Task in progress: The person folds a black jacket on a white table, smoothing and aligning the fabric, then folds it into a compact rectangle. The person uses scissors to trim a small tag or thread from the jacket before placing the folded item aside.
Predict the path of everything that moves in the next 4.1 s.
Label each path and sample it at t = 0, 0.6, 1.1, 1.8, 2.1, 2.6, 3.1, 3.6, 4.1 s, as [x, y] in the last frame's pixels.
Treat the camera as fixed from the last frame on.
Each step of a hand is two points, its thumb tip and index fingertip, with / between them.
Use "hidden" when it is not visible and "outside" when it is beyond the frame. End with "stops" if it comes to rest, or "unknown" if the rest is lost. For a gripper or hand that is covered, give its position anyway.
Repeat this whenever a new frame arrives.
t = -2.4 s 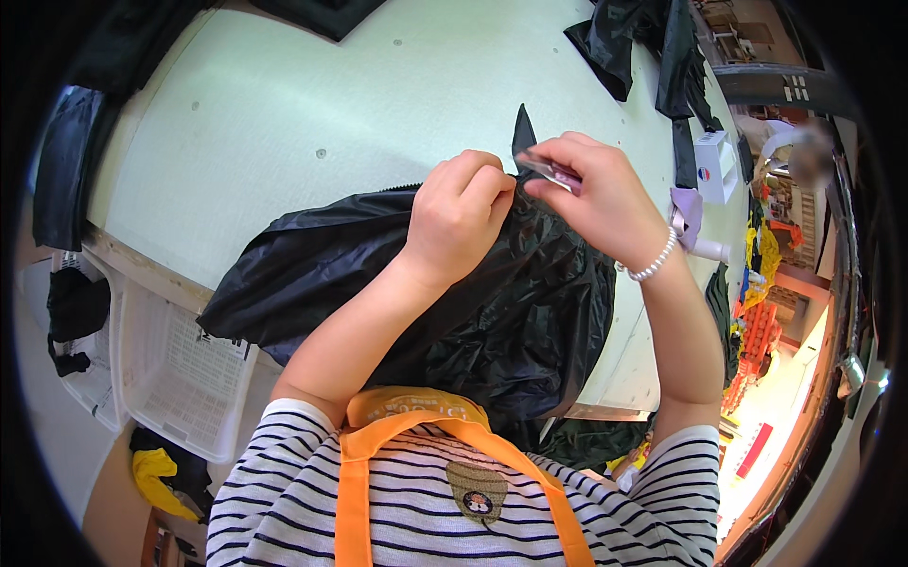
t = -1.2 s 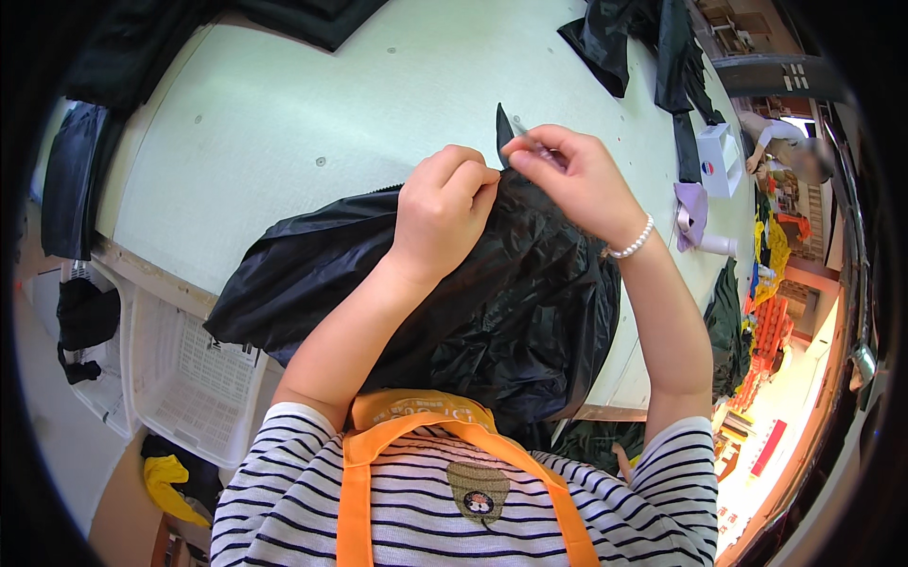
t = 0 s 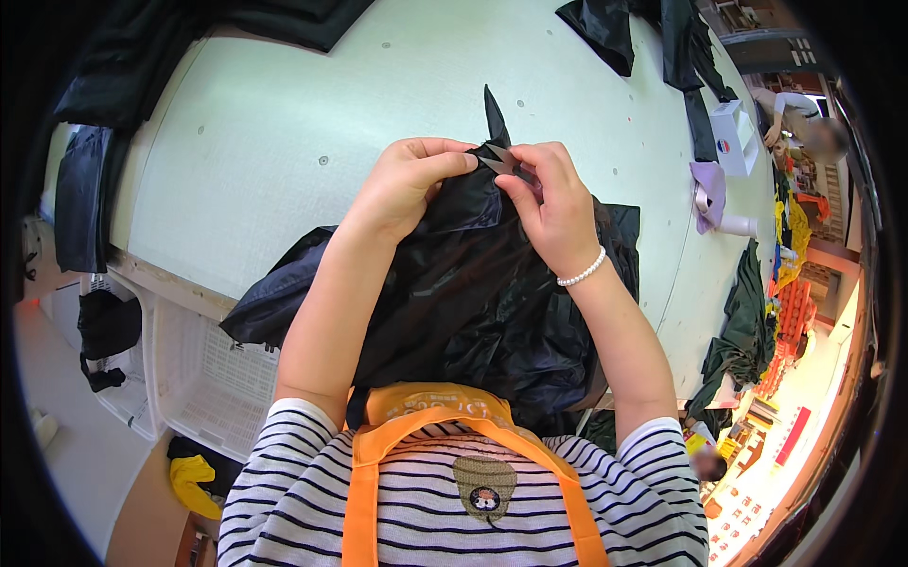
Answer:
black jacket: [461, 291] [463, 291] [488, 280] [566, 299] [599, 313] [615, 317] [630, 326] [627, 326] [531, 326]
pink thread snips: [511, 166] [538, 150] [564, 128] [654, 258] [689, 279] [664, 283] [666, 289] [660, 285] hidden
left hand: [470, 161]/[478, 155] [478, 164]/[481, 158] [456, 166]/[451, 151] [595, 269]/[605, 253] [635, 282]/[612, 254] [646, 255]/[639, 261] [662, 265]/[652, 262] [662, 265]/[652, 264] [506, 337]/[512, 323]
right hand: [498, 178]/[516, 156] [518, 163]/[531, 144] [538, 142]/[538, 144] [637, 256]/[640, 251] [668, 277]/[680, 265] [651, 288]/[661, 273] [661, 293]/[665, 282] [659, 287]/[660, 277] [570, 415]/[553, 390]

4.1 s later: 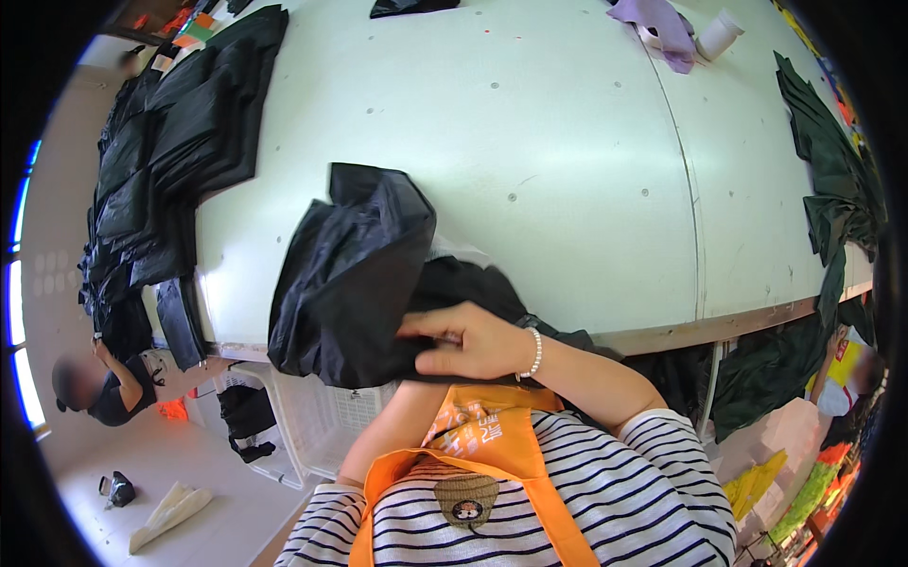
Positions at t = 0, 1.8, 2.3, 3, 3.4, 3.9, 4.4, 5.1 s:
black jacket: [390, 283] [357, 264] [405, 191] [387, 225] [338, 253] [319, 276] [312, 284] [424, 219]
pink thread snips: hidden hidden hidden hidden hidden [354, 341] [337, 341] [309, 306]

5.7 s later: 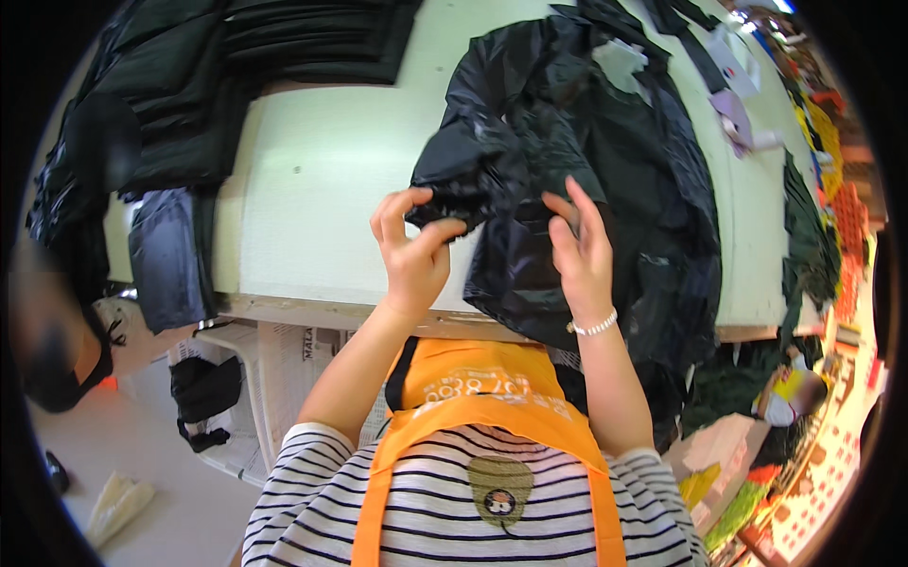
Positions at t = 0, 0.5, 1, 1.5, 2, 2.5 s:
black jacket: [596, 191] [608, 214] [623, 222] [622, 220] [613, 216] [619, 222]
pink thread snips: [575, 227] [579, 244] [584, 243] [581, 242] [601, 254] [621, 266]
left hand: [433, 232]/[450, 224] [463, 275]/[464, 228] [507, 260]/[512, 254] [505, 201]/[514, 195] [411, 179]/[410, 173] [517, 268]/[501, 245]
right hand: [554, 225]/[563, 194] [536, 261]/[540, 218] [555, 241]/[543, 210] [544, 264]/[557, 232] [484, 277]/[508, 267] [583, 261]/[583, 241]

